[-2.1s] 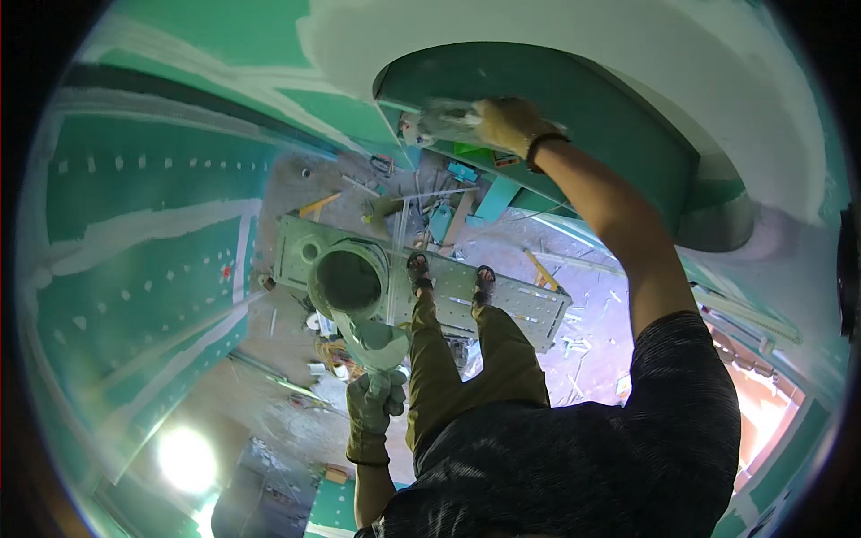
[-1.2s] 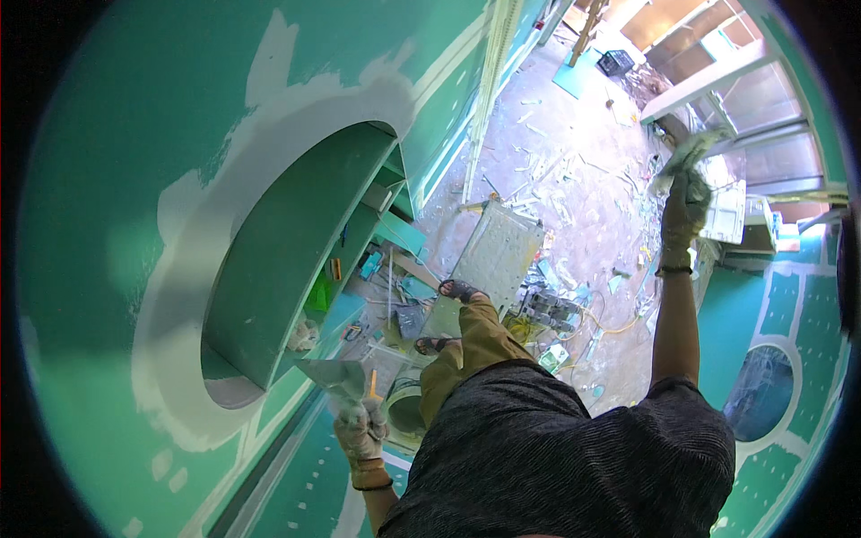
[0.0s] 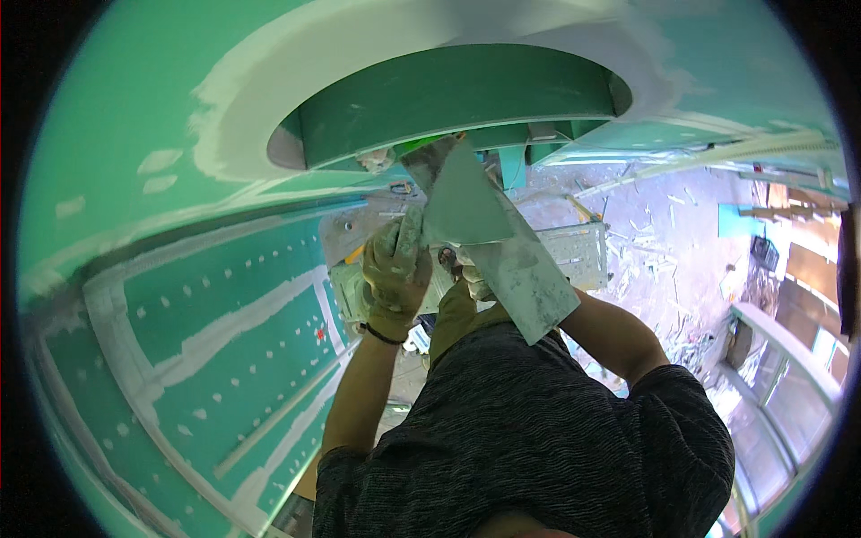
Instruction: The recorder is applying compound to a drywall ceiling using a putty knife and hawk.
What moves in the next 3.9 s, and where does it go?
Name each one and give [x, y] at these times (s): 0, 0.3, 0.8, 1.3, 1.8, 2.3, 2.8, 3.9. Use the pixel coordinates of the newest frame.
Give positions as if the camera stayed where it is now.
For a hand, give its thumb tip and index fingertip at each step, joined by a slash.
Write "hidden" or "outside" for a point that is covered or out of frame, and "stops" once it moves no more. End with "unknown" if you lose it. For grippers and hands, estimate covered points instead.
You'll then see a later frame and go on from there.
rectangular plastering trowel: [498, 249] [499, 226] [450, 239] [383, 264] [446, 282] [416, 286] [397, 318] [425, 256]
wide putty knife: [457, 208] [375, 244] [378, 276] [393, 330] [377, 384] [342, 354] [369, 346] [400, 302]
left hand: [419, 245]/[409, 216] [333, 275]/[331, 259] [389, 317]/[394, 307] [413, 370]/[429, 357] [393, 404]/[412, 389] [363, 372]/[378, 362] [392, 355]/[393, 352] [417, 308]/[420, 311]
right hand: [490, 228]/[469, 225] [488, 225]/[464, 225] [436, 232]/[412, 241] [388, 281]/[379, 270] [437, 278]/[428, 262] [400, 284]/[404, 273] [373, 322]/[381, 306] [416, 257]/[425, 258]

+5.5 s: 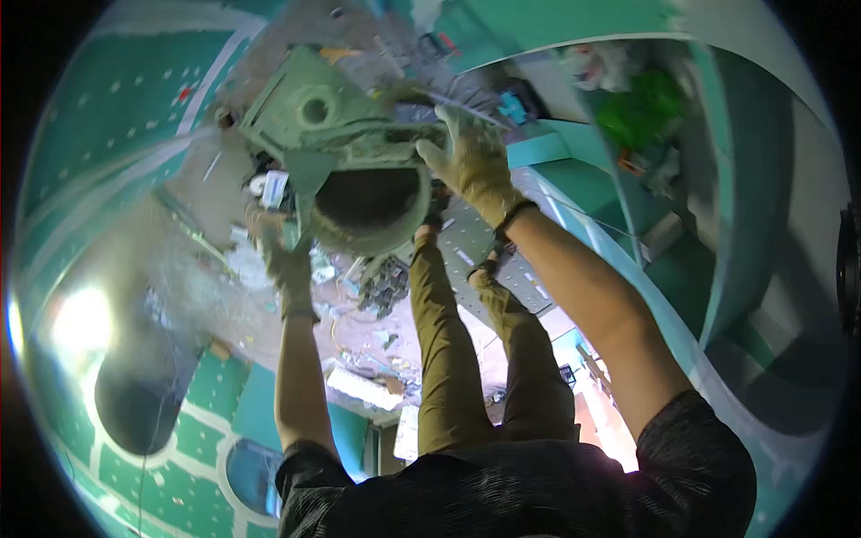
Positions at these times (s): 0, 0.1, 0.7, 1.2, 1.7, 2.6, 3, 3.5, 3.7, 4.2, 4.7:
left hand: [311, 229]/[266, 216] [295, 271]/[247, 268] [347, 278]/[323, 240] [399, 128]/[416, 111] [372, 298]/[356, 257] [418, 415]/[415, 410] [410, 400]/[415, 394] [420, 380]/[408, 365] [456, 386]/[434, 371] [471, 340]/[450, 323] [452, 329]/[422, 313]
right hand: [427, 149]/[444, 112] [483, 178]/[504, 146] [575, 361]/[572, 357] [520, 405]/[510, 399] [536, 396]/[527, 387] [626, 387]/[615, 378] [641, 376]/[631, 367] [632, 335]/[622, 329] [625, 317]/[616, 312] [546, 229]/[542, 235] [460, 144]/[456, 146]

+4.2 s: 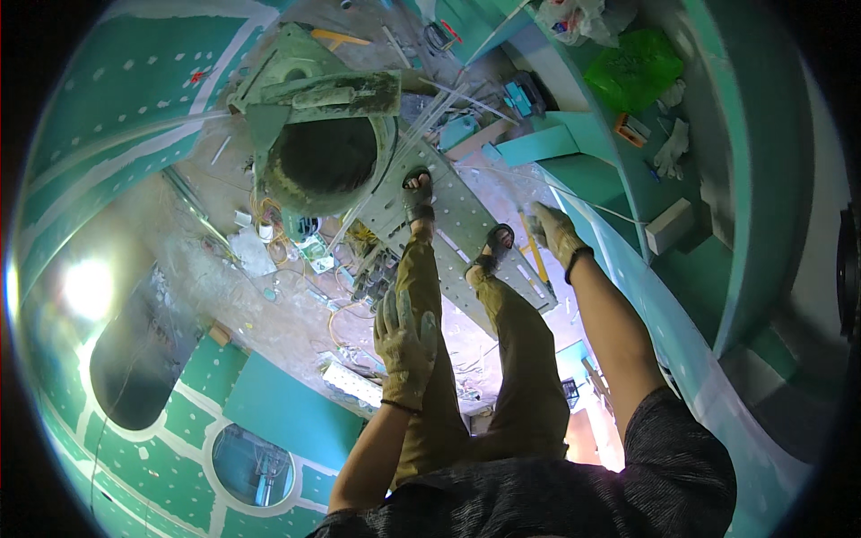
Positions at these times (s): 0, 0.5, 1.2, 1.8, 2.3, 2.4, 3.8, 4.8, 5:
perforated corner bead strip: hidden [433, 123] [427, 169] [423, 278] [498, 265] [616, 199] [717, 213] [675, 195] [602, 249]
left hand: [425, 318]/[400, 294] [402, 302]/[368, 279] [413, 303]/[386, 280] [414, 373]/[394, 341] [499, 317]/[507, 222] [660, 216]/[647, 179] [674, 39]/[656, 44] [723, 191]/[714, 179] [662, 312]/[662, 301]
right hand: [530, 202]/[527, 211] [444, 117]/[441, 120] [458, 143]/[457, 136] [564, 211]/[556, 206] [674, 315]/[675, 309] [680, 344]/[682, 339] [717, 304]/[715, 300] [643, 354]/[645, 347] [615, 372]/[614, 369]

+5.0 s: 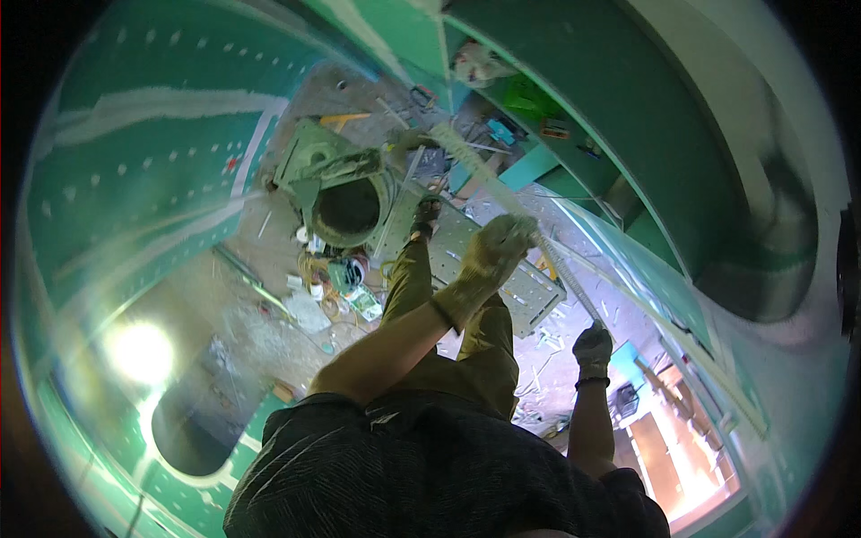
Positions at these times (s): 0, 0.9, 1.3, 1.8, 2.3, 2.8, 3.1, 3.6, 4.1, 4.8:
rectangular plastering trowel: [342, 168] [342, 168] [342, 168] [342, 168] [342, 168] [342, 168] [342, 168] [342, 168] [400, 166] [470, 231]
wide putty knife: [305, 194] [305, 194] [305, 194] [305, 194] [305, 194] [305, 194] [305, 194] [292, 208] [323, 209] [336, 220]
perforated corner bead strip: [522, 222] [380, 265] [376, 222] [380, 206] [382, 189] stops
left hand: [518, 231]/[524, 226] [353, 323]/[357, 317] [369, 295]/[374, 289] [369, 285]/[374, 283] [366, 290]/[370, 294] [357, 291]/[357, 296] [319, 292]/[310, 296] [303, 239]/[288, 229] [310, 243]/[308, 234] [363, 221]/[359, 223]
right hand: [601, 327]/[598, 323] [496, 214]/[491, 216] [475, 190]/[472, 195] [436, 190]/[436, 192] [417, 187]/[415, 192] [413, 188]/[414, 190] [426, 182]/[429, 183] [334, 187]/[327, 163] [412, 157]/[412, 146] [485, 232]/[488, 231]

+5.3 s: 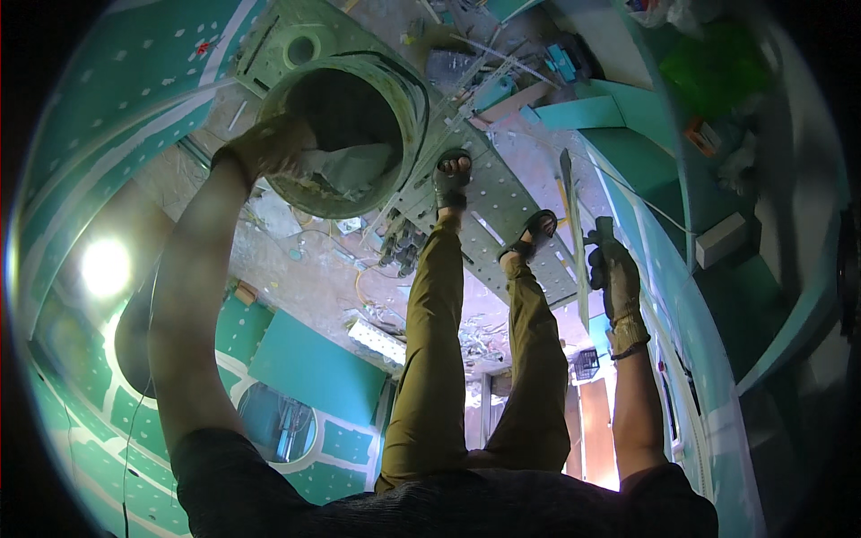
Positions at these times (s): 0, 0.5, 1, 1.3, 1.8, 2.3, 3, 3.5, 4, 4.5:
rectangular plastering trowel: [574, 239] [563, 266] [539, 313] [590, 328] [585, 417] [742, 383] [679, 474] [684, 454] [652, 441] [673, 421]
wide putty knife: [347, 167] [456, 325] [445, 428] [363, 395] [581, 489] outside outside hidden hidden [803, 401]
left hand: [309, 144]/[307, 153] [382, 336]/[368, 305] [302, 359]/[299, 382] [227, 350]/[228, 352] [459, 477]/[444, 461] [504, 520]/[503, 490] outside unknown

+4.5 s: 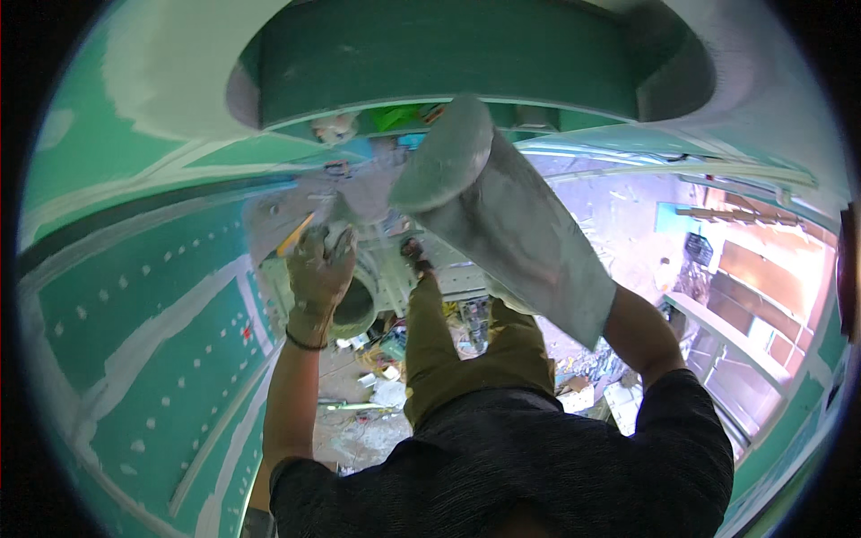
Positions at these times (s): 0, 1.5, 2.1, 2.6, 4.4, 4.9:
rectangular plastering trowel: [504, 222] [610, 66] [566, 60] [525, 48] [352, 66] [300, 72]
wide putty knife: [339, 215] [399, 237] [364, 260] [362, 256] [329, 262] [332, 298]
left hand: [345, 237]/[331, 227] [420, 269]/[426, 273] [390, 287]/[398, 289] [389, 285]/[398, 285] [359, 277]/[351, 279] [362, 320]/[361, 318]
right hand: [513, 213]/[482, 210] [610, 57]/[615, 48] [568, 52]/[571, 52] [522, 37]/[532, 44] [338, 60]/[338, 57] [281, 34]/[278, 48]

